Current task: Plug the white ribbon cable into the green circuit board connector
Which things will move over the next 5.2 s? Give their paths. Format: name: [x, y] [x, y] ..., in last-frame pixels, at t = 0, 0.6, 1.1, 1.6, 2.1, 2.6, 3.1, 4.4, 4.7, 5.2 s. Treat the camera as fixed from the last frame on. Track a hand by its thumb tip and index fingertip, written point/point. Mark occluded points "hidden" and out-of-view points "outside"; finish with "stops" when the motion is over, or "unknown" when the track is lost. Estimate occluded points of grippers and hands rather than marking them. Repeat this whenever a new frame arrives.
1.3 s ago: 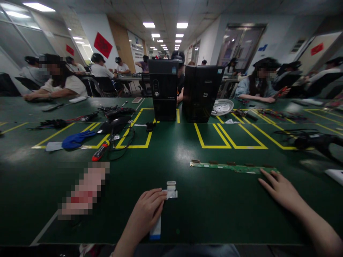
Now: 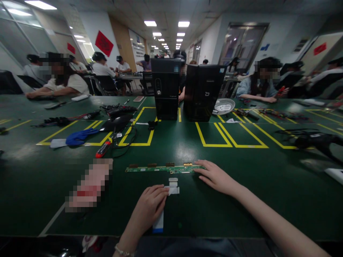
white ribbon cable: [163, 204] [163, 205] [164, 203] [169, 196] [171, 194] [171, 193] [171, 193] [172, 193] stops
left hand: [163, 198]/[171, 195] [164, 199]/[171, 196] [174, 196]/[179, 188] [185, 197]/[187, 185] [185, 192]/[187, 180] [185, 191]/[187, 179] [185, 192]/[187, 180] [183, 192]/[186, 179] [181, 190]/[187, 179] [180, 188]/[187, 180]
right hand: [200, 177]/[193, 171] [192, 181]/[187, 171] [194, 181]/[187, 171] stops

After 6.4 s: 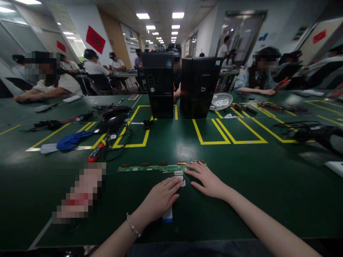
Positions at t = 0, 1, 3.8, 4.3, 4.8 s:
long green circuit board: [162, 168] [162, 169] [285, 151] stops
white ribbon cable: [168, 196] [167, 196] [276, 158] stops
left hand: [178, 195]/[184, 183] [161, 187]/[165, 175] [147, 193]/[153, 188] [137, 189]/[145, 189] [139, 187]/[144, 182]
right hand: [192, 183]/[184, 172] [192, 183]/[184, 172] [291, 170]/[297, 166] stops

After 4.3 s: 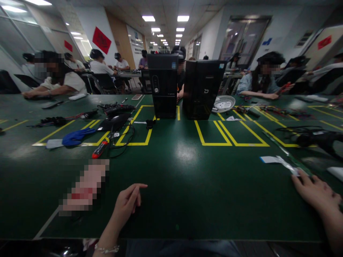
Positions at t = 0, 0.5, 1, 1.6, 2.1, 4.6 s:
long green circuit board: [289, 155] [289, 155] [290, 156] [293, 161] [293, 161] [256, 169]
white ribbon cable: [280, 161] [279, 161] [280, 165] [275, 175] [214, 189] [170, 195]
left hand: [140, 186]/[147, 186] [142, 183]/[146, 180] [145, 185]/[149, 179] [146, 185]/[150, 180] stops
right hand: [292, 173]/[301, 171] [293, 173]/[299, 171] [296, 172]/[309, 176] [280, 177]/[279, 173] [219, 194]/[214, 182] [260, 197]/[260, 186]

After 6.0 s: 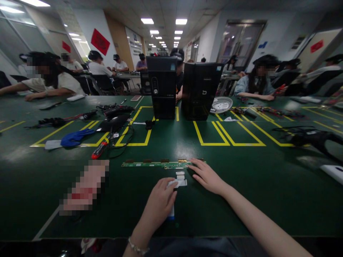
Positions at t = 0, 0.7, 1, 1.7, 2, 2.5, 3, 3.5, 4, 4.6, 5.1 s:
left hand: [173, 191]/[178, 183] [186, 191]/[186, 178] [187, 192]/[186, 178] [187, 192]/[186, 178] [188, 193]/[186, 179] [189, 193]/[186, 179] [190, 195]/[186, 179] [189, 194]/[185, 178] [188, 193]/[185, 178] [188, 195]/[185, 177] [191, 192]/[184, 177]
right hand: [193, 176]/[187, 167] [191, 179]/[185, 169] [191, 180]/[185, 170] [191, 181]/[185, 170] [191, 182]/[185, 171] [191, 182]/[186, 171] [191, 182]/[186, 171] [191, 182]/[186, 171] [191, 183]/[186, 171] stops

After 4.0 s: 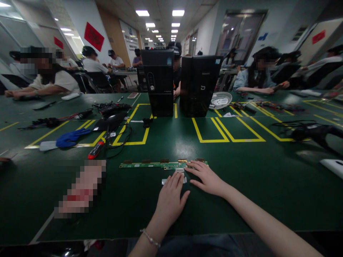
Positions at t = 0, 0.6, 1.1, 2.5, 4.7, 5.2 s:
long green circuit board: [164, 165] [164, 164] [164, 165] [165, 165] [296, 155] [299, 157]
white ribbon cable: [170, 191] [169, 190] [169, 190] [169, 191] [287, 162] [285, 167]
left hand: [187, 191]/[184, 176] [187, 193]/[184, 175] [191, 189]/[183, 175] [152, 184]/[154, 176] stops
right hand: [191, 181]/[184, 169] [191, 183]/[184, 169] [191, 183]/[184, 169] [187, 190]/[179, 175] [303, 172]/[306, 171] unknown

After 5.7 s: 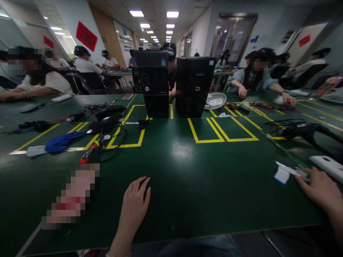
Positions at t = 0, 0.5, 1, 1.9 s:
white ribbon cable: [275, 171] [273, 178] [179, 189] [158, 196]

